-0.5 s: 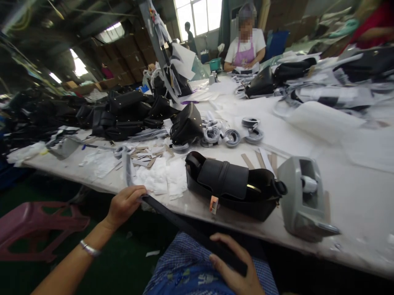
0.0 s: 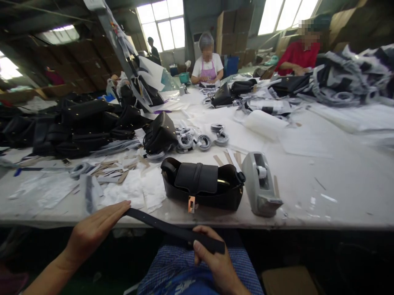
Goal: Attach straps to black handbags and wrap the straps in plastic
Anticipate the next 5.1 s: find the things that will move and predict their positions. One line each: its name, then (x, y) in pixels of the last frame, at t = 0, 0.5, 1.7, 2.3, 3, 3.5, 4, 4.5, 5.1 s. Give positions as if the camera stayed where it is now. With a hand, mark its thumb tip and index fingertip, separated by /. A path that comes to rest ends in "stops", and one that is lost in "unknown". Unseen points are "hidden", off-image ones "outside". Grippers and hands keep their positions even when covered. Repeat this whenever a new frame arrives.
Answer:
black leather strap: (151, 220) (151, 222) (141, 235) (149, 236) (181, 199) (218, 184) (235, 173) (228, 173) (167, 192)
black handbag with gold clasp: (202, 185) (202, 185) (202, 185) (202, 185) (202, 185) (202, 185) (211, 192) (198, 193) (190, 198)
translucent plastic strap sleeve: (89, 194) (82, 200) (52, 215) (68, 214) (23, 239) (118, 212) (176, 196) (175, 196) (165, 202)
left hand: (114, 219)/(128, 208) (120, 222)/(132, 212) (122, 226)/(110, 239) (136, 221)/(145, 220) (177, 195)/(187, 197) (219, 187)/(212, 188) (235, 170)/(224, 175) (234, 174)/(221, 176) (221, 187)/(210, 188)
right hand: (195, 242)/(193, 232) (195, 243)/(192, 238) (197, 227)/(196, 233) (199, 226)/(198, 219) (204, 195)/(197, 193) (224, 190)/(223, 181) (244, 185)/(237, 171) (229, 192)/(229, 183) (219, 195)/(220, 186)

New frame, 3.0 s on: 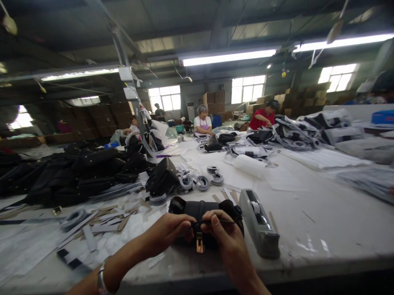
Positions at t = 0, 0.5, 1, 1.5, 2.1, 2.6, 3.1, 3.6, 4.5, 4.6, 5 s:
black leather strap: (195, 226) (221, 213) (232, 205) (227, 205) (182, 222) (188, 227) (187, 231) (187, 241) (235, 233) (236, 239) (241, 246)
black handbag with gold clasp: (204, 223) (204, 223) (217, 229) (206, 231) (197, 237) (198, 239) (197, 243) (205, 246) stops
translucent plastic strap sleeve: (77, 264) (145, 241) (188, 227) (189, 224) (183, 229) (190, 233) (189, 236) (187, 243) hidden hidden hidden
left hand: (191, 223)/(197, 229) (222, 214)/(216, 218) (232, 202)/(224, 208) (231, 203)/(222, 208) (224, 217)/(215, 217) (228, 222)/(221, 224) (228, 227)/(220, 232) (235, 248)/(233, 222) (230, 238)/(226, 228) (228, 237)/(227, 228) (227, 236)/(226, 228)
right hand: (213, 218)/(207, 219) (226, 216)/(224, 211) (241, 215)/(234, 203) (230, 223)/(229, 214) (223, 227)/(223, 218) (221, 230)/(222, 220) (221, 233)/(222, 221) (230, 234)/(229, 223) (249, 239)/(242, 246) (254, 247)/(248, 253) (268, 264)/(262, 269)

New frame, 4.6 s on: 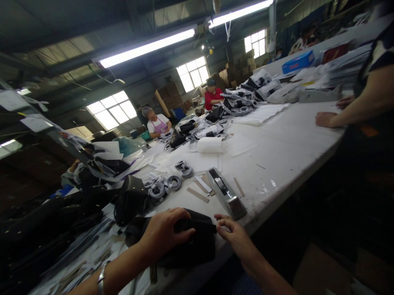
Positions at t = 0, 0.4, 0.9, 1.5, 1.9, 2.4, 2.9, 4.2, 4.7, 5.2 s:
black leather strap: (200, 225) (209, 227) (193, 223) (193, 218) (197, 216) (192, 220) (192, 221) (191, 222) (192, 217) (150, 254)
black handbag with gold clasp: (182, 247) (180, 249) (179, 248) (177, 248) (177, 247) (175, 252) (176, 253) (178, 256) (179, 246) (173, 236)
translucent plastic strap sleeve: hidden hidden hidden (172, 248) (181, 241) (179, 243) (178, 241) (175, 244) (165, 237) (143, 256)
left hand: (191, 229)/(190, 221) (190, 229)/(189, 221) (190, 230)/(187, 221) (195, 214)/(186, 224) (198, 214)/(191, 224) (195, 222)/(191, 221) (193, 225)/(194, 222) (196, 227)/(198, 218) (193, 209)/(195, 212) (136, 257)/(146, 293)
right hand: (215, 223)/(216, 230) (235, 227)/(234, 234) (202, 226)/(200, 217) (198, 223)/(196, 223) (201, 218)/(198, 220) (198, 222)/(198, 219) (198, 223)/(198, 222) (197, 228)/(198, 220) (201, 220)/(200, 217) (157, 262)/(146, 255)

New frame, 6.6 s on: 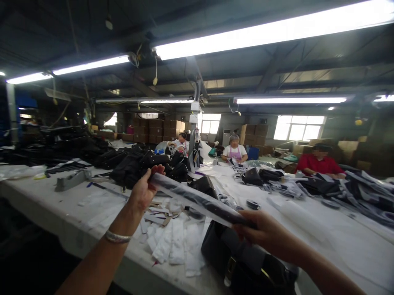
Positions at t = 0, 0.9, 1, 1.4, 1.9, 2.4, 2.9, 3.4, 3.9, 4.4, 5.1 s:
black leather strap: (194, 199) (193, 149) (200, 159) (217, 169) (258, 167) (281, 193) (243, 212) (235, 217) (228, 208) (254, 218) (256, 223)
black handbag with gold clasp: (246, 262) (246, 262) (246, 262) (246, 262) (246, 262) (238, 264) (236, 256) (230, 256) (232, 263) (249, 269) (247, 267)
translucent plastic strap sleeve: (194, 199) (236, 201) (246, 213) (258, 240) stops
left hand: (149, 170)/(155, 166) (156, 85)/(172, 82) (151, 89)/(167, 88) (179, 97)/(192, 95) (224, 185)/(230, 184) (223, 223)/(223, 218) (217, 203)/(219, 198) (226, 213)/(226, 204) (233, 213)/(234, 213) (241, 228)/(241, 229) (237, 229)/(235, 229)
right hand: (233, 225)/(237, 235) (197, 164)/(191, 170) (207, 181)/(210, 194) (226, 173)/(218, 158) (275, 106)/(264, 110) (301, 143)/(298, 149) (251, 216)/(253, 229) (238, 215)/(236, 225) (223, 206)/(220, 203) (288, 190)/(282, 192) (261, 214)/(256, 218)

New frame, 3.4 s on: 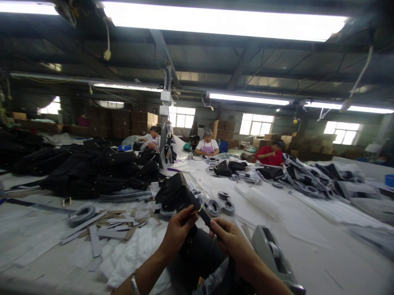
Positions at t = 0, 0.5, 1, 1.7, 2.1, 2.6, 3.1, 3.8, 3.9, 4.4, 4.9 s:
black leather strap: (207, 220) (199, 211) (226, 217) (228, 223) (221, 231) (228, 230) (229, 232) (232, 220) (234, 225) (220, 239) (206, 238)
black handbag with gold clasp: (202, 261) (207, 269) (223, 266) (221, 263) (218, 265) (217, 269) (218, 268) (223, 265) (223, 265) (217, 266) (209, 267)
left hand: (198, 216)/(198, 205) (205, 216)/(207, 215) (213, 230)/(213, 231) (208, 234)/(207, 234) (209, 235)/(206, 236) (209, 238)/(208, 235) (213, 247)/(210, 234) (208, 247)/(207, 236) (206, 248)/(208, 232) (203, 248)/(203, 234) (200, 237)/(204, 226)
right hand: (210, 218)/(208, 229) (195, 211)/(191, 207) (255, 184)/(250, 187) (233, 213)/(227, 217) (230, 221)/(228, 221) (223, 226)/(217, 224) (224, 228)/(216, 225) (285, 200)/(279, 195) (290, 194)/(280, 191) (225, 233)/(237, 253) (200, 255)/(202, 228)

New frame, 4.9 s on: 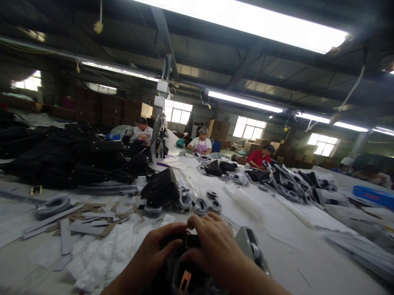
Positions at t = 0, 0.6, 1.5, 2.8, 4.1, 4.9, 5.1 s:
black leather strap: (191, 241) (157, 229) (181, 236) (196, 260) (212, 242) (200, 245) (200, 246)
black handbag with gold clasp: (191, 275) (187, 265) (195, 284) outside outside stops
translucent plastic strap sleeve: (219, 279) (219, 279) (189, 259) (210, 250) (220, 229) stops
left hand: (184, 240)/(189, 227) (114, 230)/(112, 229) (175, 219)/(174, 214) (230, 213)/(233, 239) (192, 286)/(187, 265) outside outside
right hand: (182, 259)/(187, 230) (184, 235)/(184, 224) outside/(177, 267) (235, 230)/(228, 218) outside outside/(183, 290) outside/(184, 289)

